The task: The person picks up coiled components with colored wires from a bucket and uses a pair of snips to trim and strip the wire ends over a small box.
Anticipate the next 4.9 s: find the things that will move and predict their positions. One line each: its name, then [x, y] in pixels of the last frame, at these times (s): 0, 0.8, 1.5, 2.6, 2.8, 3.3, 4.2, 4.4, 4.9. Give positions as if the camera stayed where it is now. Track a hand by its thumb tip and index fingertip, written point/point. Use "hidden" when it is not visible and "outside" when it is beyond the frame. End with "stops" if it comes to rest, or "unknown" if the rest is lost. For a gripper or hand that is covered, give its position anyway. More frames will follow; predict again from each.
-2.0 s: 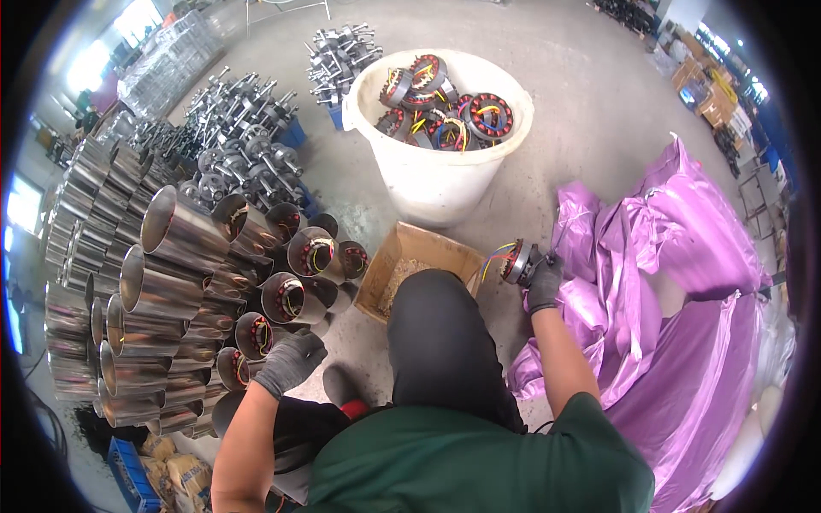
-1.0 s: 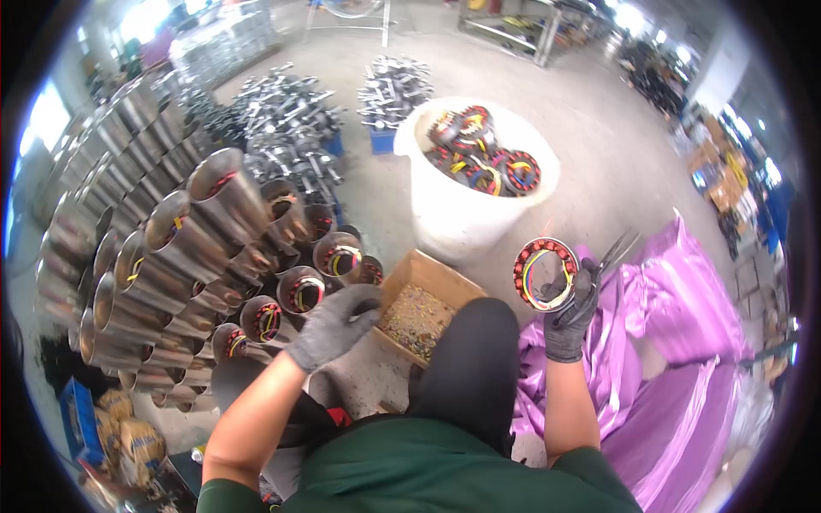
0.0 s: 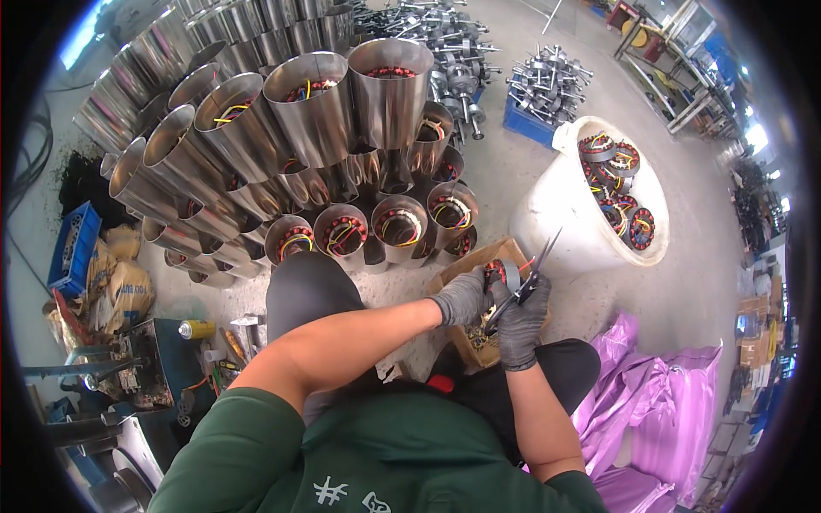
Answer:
black-handled metal snips: [527, 280] [539, 279] [503, 309] [489, 327] [486, 319] [488, 318] [487, 317] [488, 319] [478, 315]
stator coil with colored wires: [502, 281] [502, 296] [463, 293] [452, 307] [444, 318] [448, 294] [433, 292] stops
left hand: [493, 300]/[481, 276] [494, 287]/[502, 286] [478, 270]/[481, 269] [473, 282]/[473, 287] [475, 288]/[476, 296] [471, 276]/[476, 279] [481, 297]/[478, 291] [481, 306]/[478, 302] [458, 311]/[465, 305]
right hand: [494, 283]/[521, 274] [530, 275]/[520, 276] [505, 318]/[491, 306] [474, 330]/[482, 323] [478, 325]/[485, 316] [471, 331]/[474, 327] [474, 337]/[473, 329] [479, 334]/[475, 329] [467, 335]/[478, 320]

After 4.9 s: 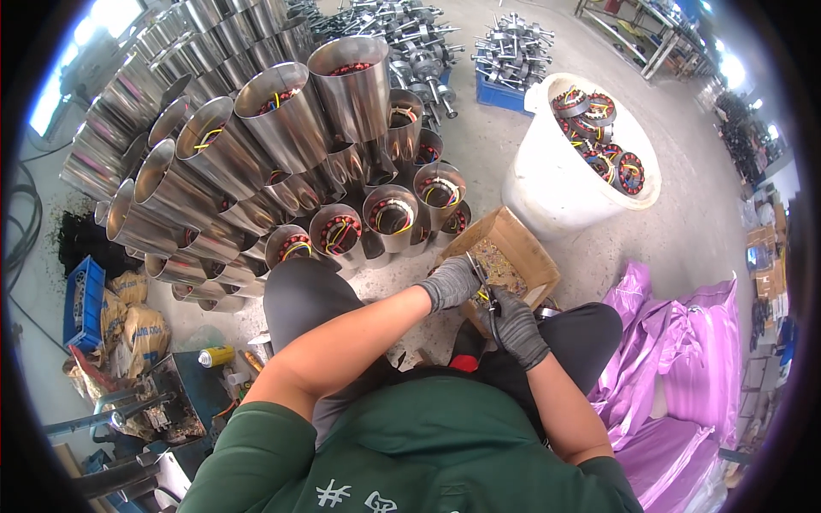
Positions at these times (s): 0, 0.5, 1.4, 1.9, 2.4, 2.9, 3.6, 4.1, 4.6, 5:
black-handled metal snips: [485, 287] [500, 285] [513, 282] [580, 238] hidden hidden hidden [620, 287] [625, 245] [549, 244]
stator coil with colored wires: [440, 276] [449, 294] [443, 300] [182, 341] [265, 457] hidden hidden hidden hidden hidden
stator coil with colored wires: [545, 310] hidden hidden hidden hidden hidden [545, 319] [596, 286] [567, 244] [506, 245]
left hand: [466, 288]/[471, 280] [482, 274]/[487, 271] [474, 268]/[474, 263] [179, 363]/[192, 342] [262, 449]/[258, 446] [260, 436]/[248, 428] [223, 276]/[223, 279] [457, 262]/[463, 254] [532, 277]/[536, 258] [491, 224]/[502, 228]
right hand: [478, 309]/[486, 292] [490, 301]/[490, 298] [507, 282]/[509, 286] [578, 234]/[566, 222] unknown

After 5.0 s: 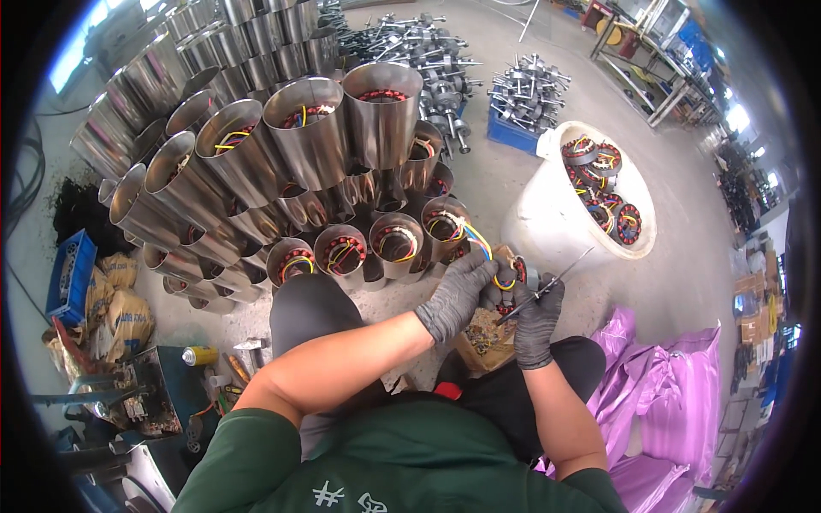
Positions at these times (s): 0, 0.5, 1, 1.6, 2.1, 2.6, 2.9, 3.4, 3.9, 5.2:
black-handled metal snips: [545, 287] [539, 284] [533, 285] [504, 318] [498, 332] [501, 327] [500, 333] [503, 334] [497, 339] [529, 267]
stator coil with colored wires: [505, 285] [435, 278] [452, 317] [448, 296] hidden hidden hidden [439, 298] [442, 302] [261, 464]
left hand: [494, 264]/[503, 269] [482, 282]/[484, 282] [481, 292]/[481, 295] [472, 279]/[471, 283] [480, 301]/[479, 299] [479, 310]/[477, 305] [484, 309]/[486, 304] [483, 305]/[484, 301] [485, 319]/[483, 315] [234, 449]/[240, 451]
right hand: [520, 283]/[537, 278] [514, 288]/[527, 278] [512, 290]/[524, 275] [508, 330]/[497, 326] [502, 345]/[494, 342] [497, 340]/[495, 325] [500, 342]/[491, 338] [490, 345]/[494, 331] [497, 351]/[487, 352] [522, 267]/[526, 268]

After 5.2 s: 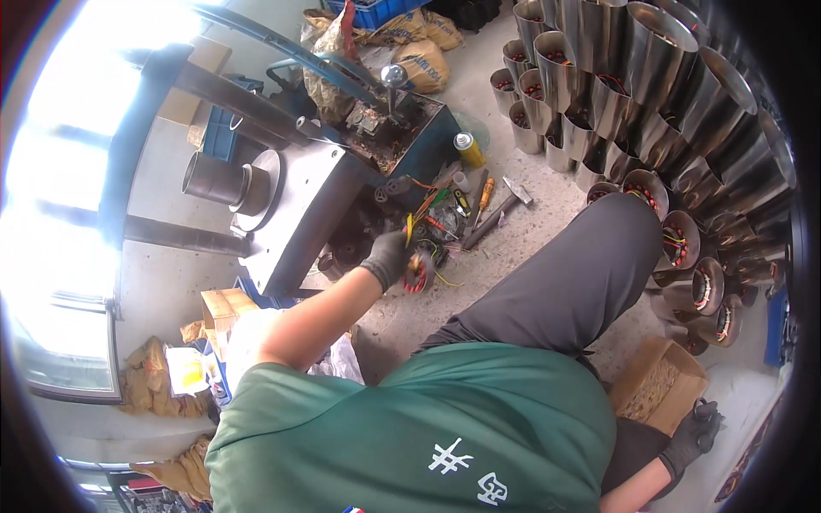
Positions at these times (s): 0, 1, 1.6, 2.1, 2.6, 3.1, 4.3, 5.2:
black-handled metal snips: [706, 417] hidden hidden hidden [716, 441] [697, 403] [692, 478] [708, 426]
stator coil with colored wires: hidden hidden hidden hidden [715, 428] [687, 402] [705, 465] [693, 401]
left hand: [420, 238]/[420, 244] [415, 217]/[415, 220] [750, 291]/[749, 291] [712, 340]/[713, 335] [677, 428]/[701, 420] [657, 413]/[673, 412] [698, 353]/[699, 352] [678, 363]/[681, 364]

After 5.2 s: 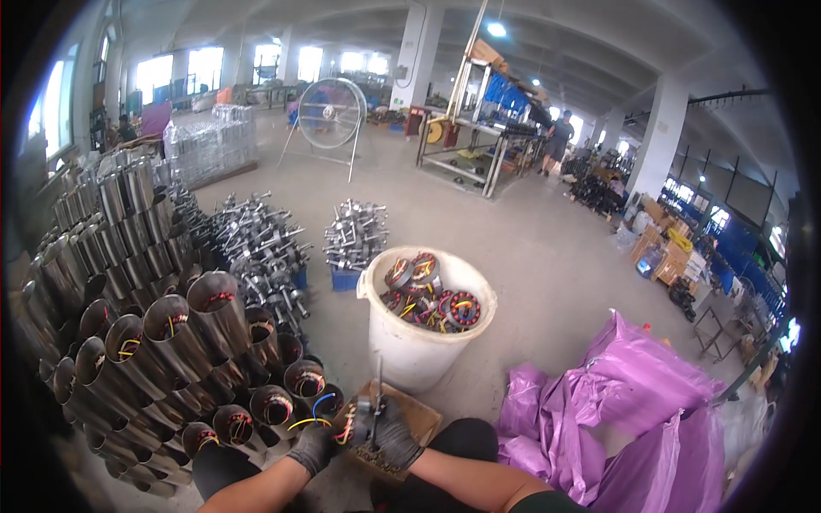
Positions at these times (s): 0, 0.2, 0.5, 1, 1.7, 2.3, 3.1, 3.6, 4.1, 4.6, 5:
black-handled metal snips: [378, 400] [397, 401] [377, 433] [366, 407] [381, 401] [385, 400] [382, 398] [389, 398] [381, 411] [368, 409] [396, 401]
stator coil with colored wires: [358, 421] [374, 423] [342, 441] [345, 448] [340, 463] [336, 469] [333, 465] [336, 462] [333, 451] [347, 459] [338, 451]
left hand: [340, 426]/[343, 421] [329, 409]/[336, 408] [331, 412]/[341, 415] [355, 445]/[354, 441] [352, 439]/[357, 439] [354, 440]/[359, 446] [345, 430]/[350, 434] [350, 435]/[351, 440] [345, 430]/[345, 434] [351, 456]/[354, 447] [349, 428]/[355, 428]
right hand: [362, 412]/[364, 408] [385, 405]/[381, 408] [363, 434]/[365, 430] [349, 428]/[359, 412] [365, 409]/[375, 400] [369, 413]/[374, 399] [366, 409]/[371, 401] [377, 409]/[380, 405] [372, 416]/[371, 408] [364, 424]/[365, 409] [382, 413]/[385, 402]

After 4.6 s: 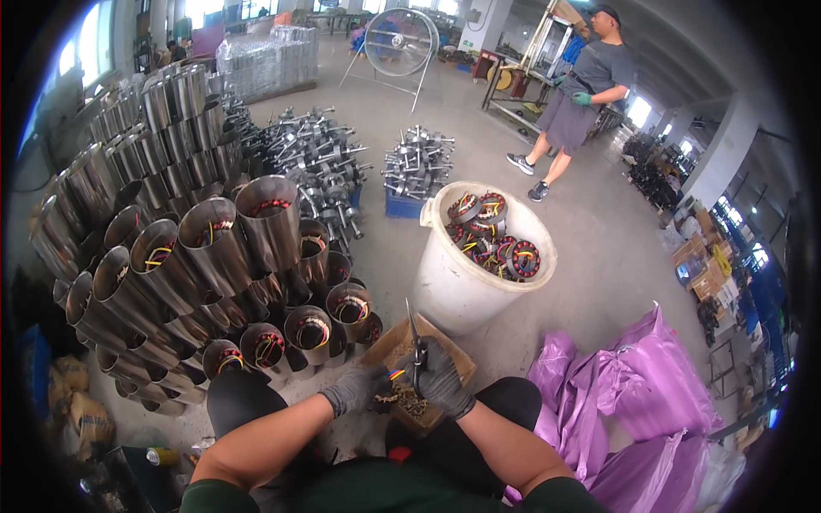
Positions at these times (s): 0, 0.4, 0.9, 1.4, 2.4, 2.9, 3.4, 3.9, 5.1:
black-handled metal snips: [417, 348] [447, 345] [427, 362] [422, 371] [423, 378] [422, 380] [420, 379] [426, 393] [449, 302]
stator coil with colored wires: [380, 398] [375, 389] [344, 368] [348, 374] [348, 376] [348, 374] [353, 375] [355, 376] outside
left hand: [385, 395]/[389, 386] [392, 365]/[396, 365] [378, 347]/[381, 342] [385, 354]/[388, 348] [388, 367]/[392, 362] [393, 367]/[397, 361] [396, 369]/[401, 361] [399, 379]/[405, 374] [153, 507]/[151, 501]
right hand: [409, 363]/[413, 348] [430, 355]/[435, 344] [425, 378]/[424, 372] [417, 373]/[418, 381] [421, 392]/[418, 383] [418, 393]/[418, 386] [416, 391]/[412, 364] [424, 401]/[423, 409] [446, 305]/[439, 301]

